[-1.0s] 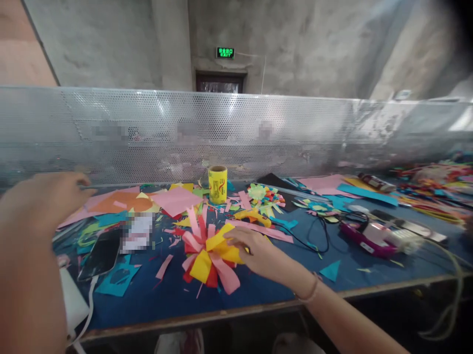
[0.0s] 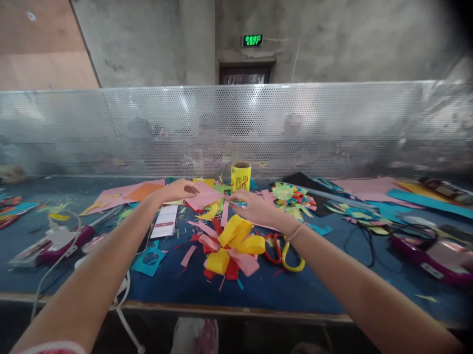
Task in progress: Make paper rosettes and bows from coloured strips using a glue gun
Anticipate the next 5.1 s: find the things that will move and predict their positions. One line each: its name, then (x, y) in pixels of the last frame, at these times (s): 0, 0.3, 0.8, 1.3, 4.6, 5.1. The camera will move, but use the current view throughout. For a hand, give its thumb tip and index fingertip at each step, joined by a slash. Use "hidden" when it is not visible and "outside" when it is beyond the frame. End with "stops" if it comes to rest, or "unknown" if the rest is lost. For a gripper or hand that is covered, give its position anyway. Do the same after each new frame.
yellow hot glue gun: (278, 218) (278, 218) (278, 218) (278, 218) (255, 195) (253, 208)
left hand: (196, 196)/(201, 195) (203, 191)/(209, 192) (181, 188)/(182, 187) (329, 267)/(321, 253) (226, 223)/(220, 215) (221, 221)/(217, 215)
right hand: (233, 209)/(224, 202) (203, 195)/(205, 195) (253, 201)/(251, 202) (343, 233)/(345, 228) (254, 207)/(257, 205) (251, 215)/(264, 216)

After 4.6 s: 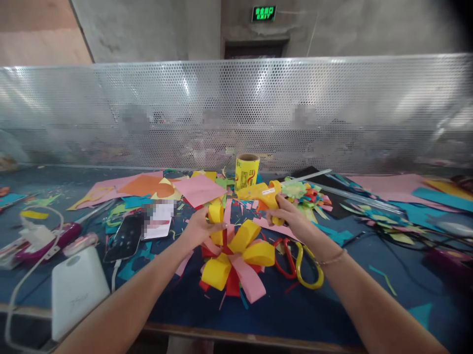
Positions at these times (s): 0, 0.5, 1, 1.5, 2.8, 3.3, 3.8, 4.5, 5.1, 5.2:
yellow hot glue gun: (265, 195) (261, 208) (262, 214) (247, 217) (255, 207) (246, 219) (244, 225) (240, 223) stops
left hand: (228, 227)/(222, 216) (223, 223)/(219, 216) (223, 230)/(222, 221) (221, 229)/(221, 219) (217, 227)/(219, 207) (214, 224)/(210, 210) (211, 218)/(206, 211) (209, 216)/(205, 213) unknown
right hand: (264, 210)/(266, 207) (259, 218)/(274, 220) (258, 222)/(270, 223) (243, 227)/(248, 222) (247, 217)/(253, 216) (253, 226)/(256, 220) (251, 231)/(254, 221) (249, 232)/(251, 230) (254, 233)/(251, 233) (248, 230)/(250, 226)

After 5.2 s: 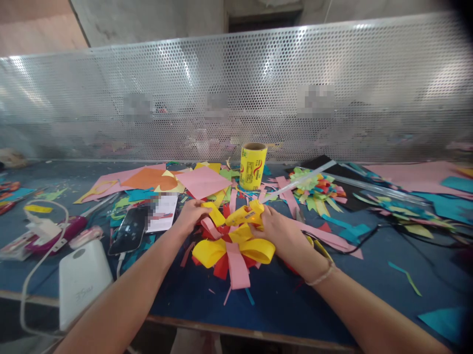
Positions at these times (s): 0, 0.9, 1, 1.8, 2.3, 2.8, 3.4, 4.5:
yellow hot glue gun: (246, 215) (245, 215) (244, 215) (246, 214) (242, 215) (245, 215) (255, 208) (256, 209)
yellow paper loop: (214, 213) (214, 211) (214, 211) (213, 210) (214, 210) (214, 212) (214, 213) (220, 222)
left hand: (214, 210)/(209, 206) (211, 207)/(207, 205) (211, 207)/(207, 205) (212, 207)/(205, 204) (212, 207)/(206, 204) (212, 207)/(205, 202) (213, 209)/(207, 202) (214, 221)/(225, 227)
right hand: (254, 223)/(256, 219) (259, 227)/(260, 232) (259, 228)/(259, 232) (259, 225)/(256, 226) (252, 223)/(253, 222) (253, 224)/(254, 220) (258, 216)/(263, 212) (258, 218)/(264, 214)

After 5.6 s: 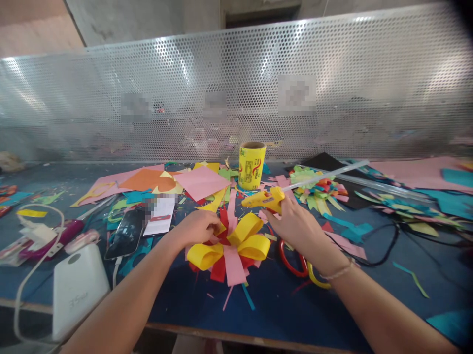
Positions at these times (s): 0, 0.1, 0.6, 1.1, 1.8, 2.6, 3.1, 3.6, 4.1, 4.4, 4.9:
left hand: (207, 231)/(220, 237) (209, 232)/(221, 237) (215, 238)/(221, 236) (216, 238)/(221, 236) (215, 238)/(220, 233) (215, 237)/(219, 238) (216, 236)/(216, 239) (214, 236)/(217, 238) (212, 234)/(213, 239) stops

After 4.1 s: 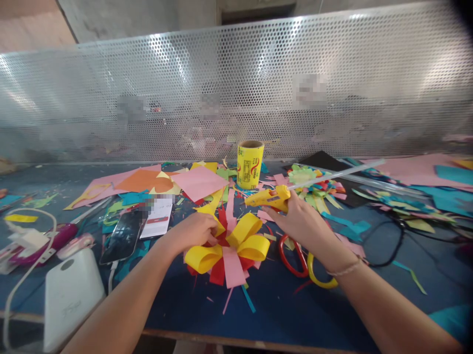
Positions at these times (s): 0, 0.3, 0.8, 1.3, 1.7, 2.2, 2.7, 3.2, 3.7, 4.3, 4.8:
yellow hot glue gun: (271, 198) (270, 197) (270, 198) (270, 198) (276, 190) (279, 190) (278, 192) (276, 196) stops
right hand: (263, 207)/(278, 195) (264, 207)/(277, 194) (264, 207)/(277, 196) (265, 207)/(278, 195) (270, 200)/(283, 188) (273, 199)/(287, 189) (273, 200)/(284, 190) (269, 204)/(280, 192) (267, 210)/(277, 202) (270, 210)/(279, 198) (273, 209)/(281, 196)

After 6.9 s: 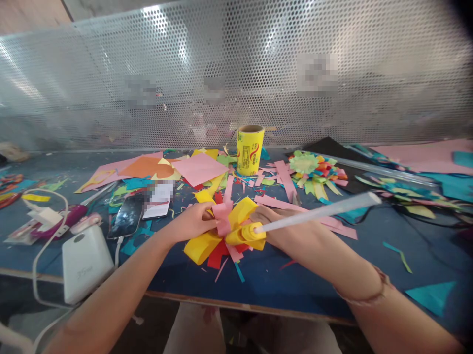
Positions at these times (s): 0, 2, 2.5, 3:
yellow hot glue gun: (247, 235) (278, 185) stops
right hand: (271, 223)/(251, 220) (278, 194)/(286, 179) stops

